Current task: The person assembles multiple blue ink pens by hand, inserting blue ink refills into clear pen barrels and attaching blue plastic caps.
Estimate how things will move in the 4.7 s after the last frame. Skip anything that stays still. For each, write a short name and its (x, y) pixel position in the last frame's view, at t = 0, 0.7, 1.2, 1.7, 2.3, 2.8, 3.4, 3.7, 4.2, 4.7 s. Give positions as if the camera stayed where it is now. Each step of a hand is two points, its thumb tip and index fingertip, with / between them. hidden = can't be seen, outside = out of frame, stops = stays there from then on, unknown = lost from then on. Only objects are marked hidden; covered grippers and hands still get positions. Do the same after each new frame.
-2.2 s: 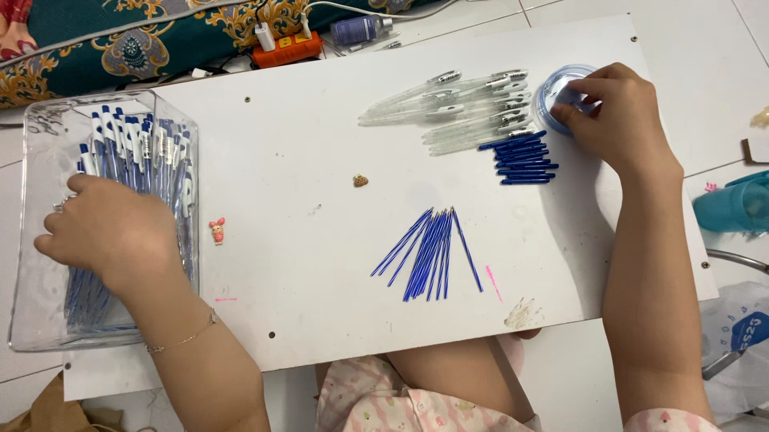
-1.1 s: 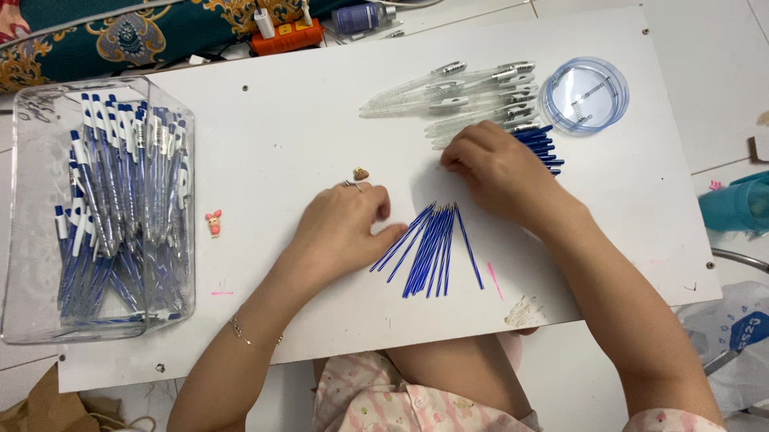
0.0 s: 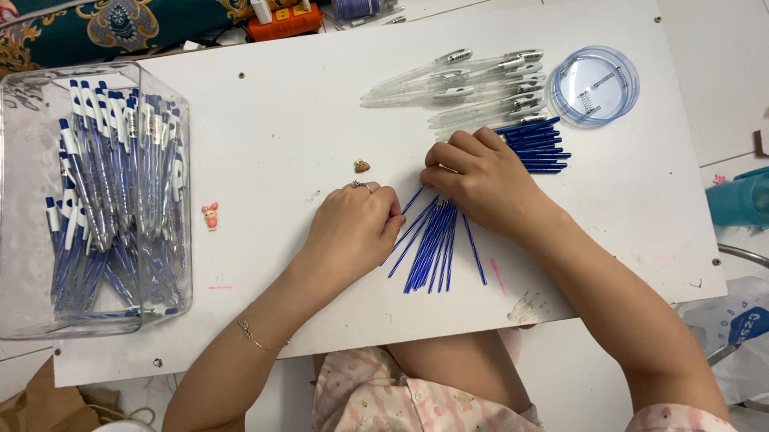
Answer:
clear pen barrel: (416, 98) (416, 98) (419, 113) (438, 139) (419, 129) (410, 130) (415, 128) (422, 127) (415, 136) (417, 144)
blue ink refill: (402, 211) (383, 234) (389, 238) (567, 80) hidden hidden hidden hidden hidden hidden
blue plastic pen cap: (536, 172) (536, 172) (536, 172) hidden hidden (532, 174) (491, 211) (490, 154) (505, 114) (491, 125)
left hand: (390, 215)/(390, 216) (376, 129)/(392, 113) (382, 125)/(387, 122) (397, 160)/(409, 157) (401, 161)/(414, 158) (404, 158)/(411, 158) (403, 158)/(413, 151) (381, 165)/(412, 133) (392, 148)/(405, 140) (397, 148)/(409, 141)
right hand: (424, 174)/(433, 179) (406, 215)/(410, 212) (401, 213)/(410, 209) (529, 103)/(531, 106) (492, 150)/(494, 152) (556, 171)/(547, 186) (509, 219)/(510, 220) (512, 155)/(492, 153) (537, 118)/(531, 104) (524, 119)/(521, 124)

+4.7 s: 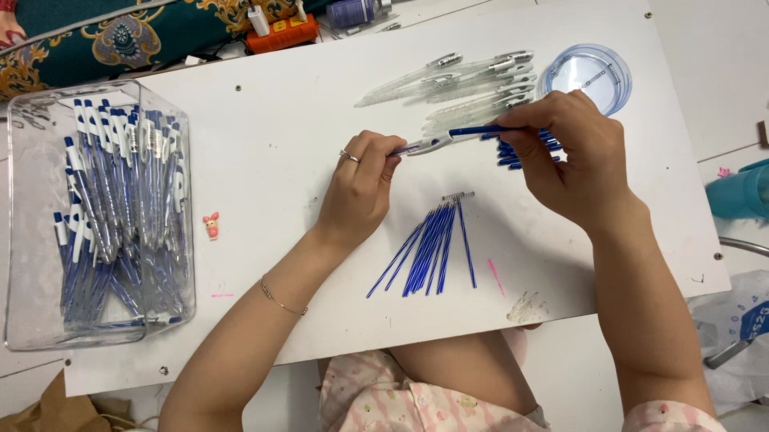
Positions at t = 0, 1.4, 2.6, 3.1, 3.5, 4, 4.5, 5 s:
clear pen barrel: (408, 150) (409, 164) (407, 170) hidden hidden hidden hidden hidden
blue plastic pen cap: (481, 130) (461, 156) (467, 162) hidden hidden hidden hidden hidden
left hand: (390, 155)/(401, 147) (397, 159)/(403, 153) (379, 160)/(390, 156) (93, 207)/(44, 183) (115, 174)/(69, 143) (416, 240)/(391, 229) (403, 236)/(396, 231) (402, 235)/(397, 230)
right hand: (512, 122)/(509, 127) (459, 148)/(467, 150) (476, 144)/(483, 161) (448, 168)/(465, 168) (458, 171)/(450, 175) (474, 185)/(466, 186) (452, 171)/(457, 176) (424, 194)/(430, 205)

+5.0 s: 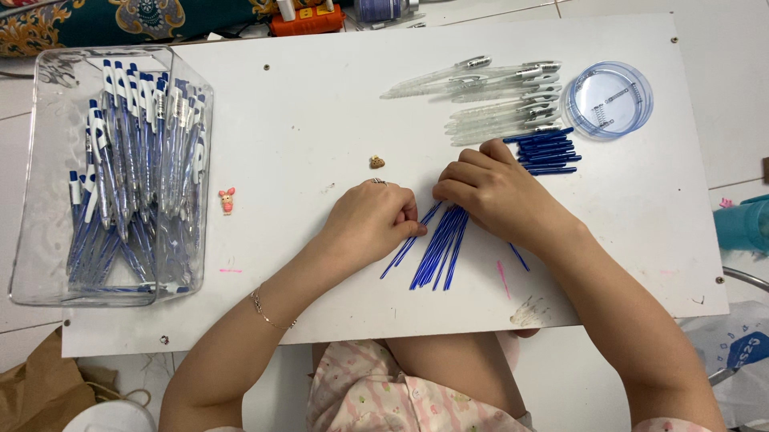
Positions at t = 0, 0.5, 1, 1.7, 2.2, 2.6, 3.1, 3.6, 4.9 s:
clear pen barrel: hidden hidden hidden hidden (480, 150) (489, 159) (485, 160) (425, 144) (434, 142)
blue ink refill: (419, 232) (419, 237) (395, 236) (446, 195) (651, 72) (655, 66) (611, 82) hidden hidden
blue plastic pen cap: (552, 172) (552, 172) (552, 172) (552, 172) hidden hidden hidden (543, 172) (510, 134)
left hand: (414, 225)/(410, 221) (413, 213)/(405, 204) (439, 110)/(444, 103) (455, 87)/(453, 86) (442, 179)/(435, 175) (445, 183)/(442, 182) (449, 185)/(445, 184) (419, 174)/(421, 166) (408, 143)/(419, 137)
right hand: (441, 187)/(445, 199) (429, 205)/(429, 208) (420, 211)/(420, 210) (458, 196)/(459, 204) (572, 117)/(567, 113) (586, 108)/(575, 103) (552, 128)/(540, 124) (572, 170)/(559, 194) (555, 121)/(535, 128)

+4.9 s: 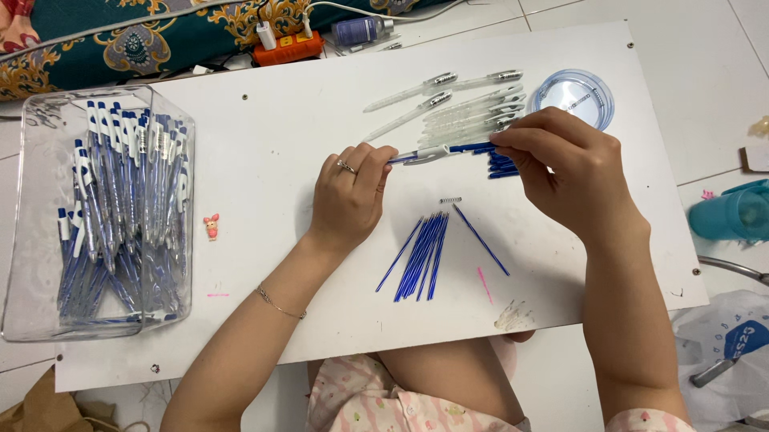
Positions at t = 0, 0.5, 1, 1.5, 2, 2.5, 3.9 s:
clear pen barrel: (406, 158) (409, 164) (408, 180) (402, 180) (403, 182) (406, 181) hidden
blue plastic pen cap: (476, 146) (466, 158) (455, 180) (454, 180) (453, 179) hidden hidden
left hand: (382, 161)/(391, 155) (383, 155)/(393, 157) (396, 175)/(395, 173) (393, 173)/(392, 171) (393, 173)/(391, 170) (395, 176)/(395, 175) (404, 244)/(398, 235)
right hand: (515, 132)/(497, 141) (510, 142)/(483, 153) (454, 177)/(450, 175) (447, 179)/(441, 178) (452, 176)/(451, 172) (456, 174)/(452, 176) (450, 199)/(448, 195)

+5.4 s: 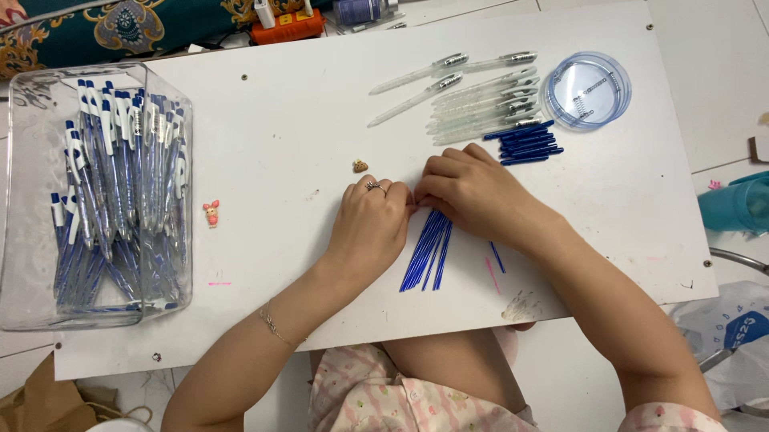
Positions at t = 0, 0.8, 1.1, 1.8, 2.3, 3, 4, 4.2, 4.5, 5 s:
clear pen barrel: (415, 101) (404, 100) (422, 125) (429, 133) (408, 113) (411, 118) (415, 127) (422, 133) (424, 133) (418, 123)
blue ink refill: (412, 210) (399, 205) (588, 79) (529, 99) (473, 46) hidden hidden hidden hidden hidden
blue plastic pen cap: (524, 161) (524, 161) (524, 161) (524, 161) (524, 161) (525, 166) (518, 127) (520, 116) (528, 93) (511, 107)
left hand: (401, 206)/(401, 206) (366, 135)/(373, 126) (375, 151)/(393, 147) (380, 154)/(397, 153) (368, 158)/(391, 151) (378, 150)/(393, 148) (385, 149)/(397, 148) (381, 152)/(398, 144) (385, 150)/(397, 144) (375, 143)/(389, 133)
right hand: (421, 198)/(427, 197) (422, 184)/(419, 186) (535, 94)/(530, 93) (474, 135)/(483, 88) (541, 171)/(527, 175) (534, 170)/(526, 171) (520, 126)/(510, 118) (522, 115)/(514, 110) (553, 95)/(531, 74) (543, 98)/(538, 102)

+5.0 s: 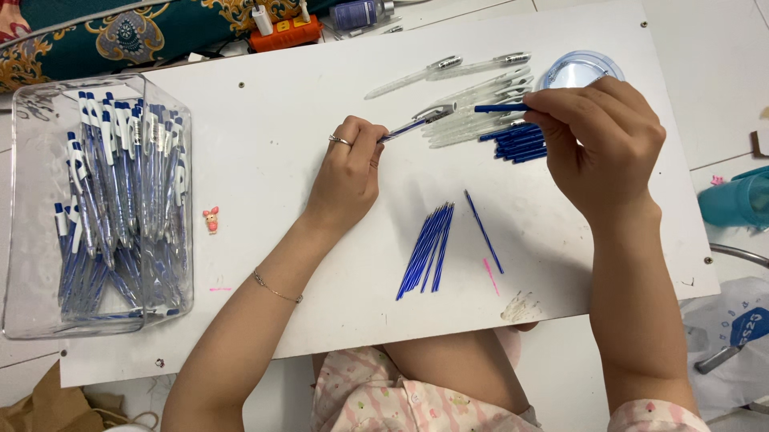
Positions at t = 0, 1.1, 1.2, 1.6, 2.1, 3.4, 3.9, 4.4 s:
clear pen barrel: (412, 125) (412, 133) (413, 135) (416, 138) (421, 148) (427, 155) stops
blue plastic pen cap: (502, 108) (491, 119) (492, 119) (485, 131) (483, 143) (485, 138) hidden hidden
left hand: (371, 146)/(385, 136) (366, 136)/(372, 137) (363, 137)/(371, 137) (369, 133)/(374, 134) (361, 135)/(376, 136) (391, 162)/(382, 166) (390, 162)/(384, 161) (388, 163)/(391, 157)
right hand: (535, 98)/(530, 102) (525, 105)/(521, 115) (525, 105)/(522, 115) (518, 113)/(506, 126) (474, 147)/(497, 146) (486, 122)/(487, 142) (488, 118)/(481, 151) (492, 117)/(486, 142)

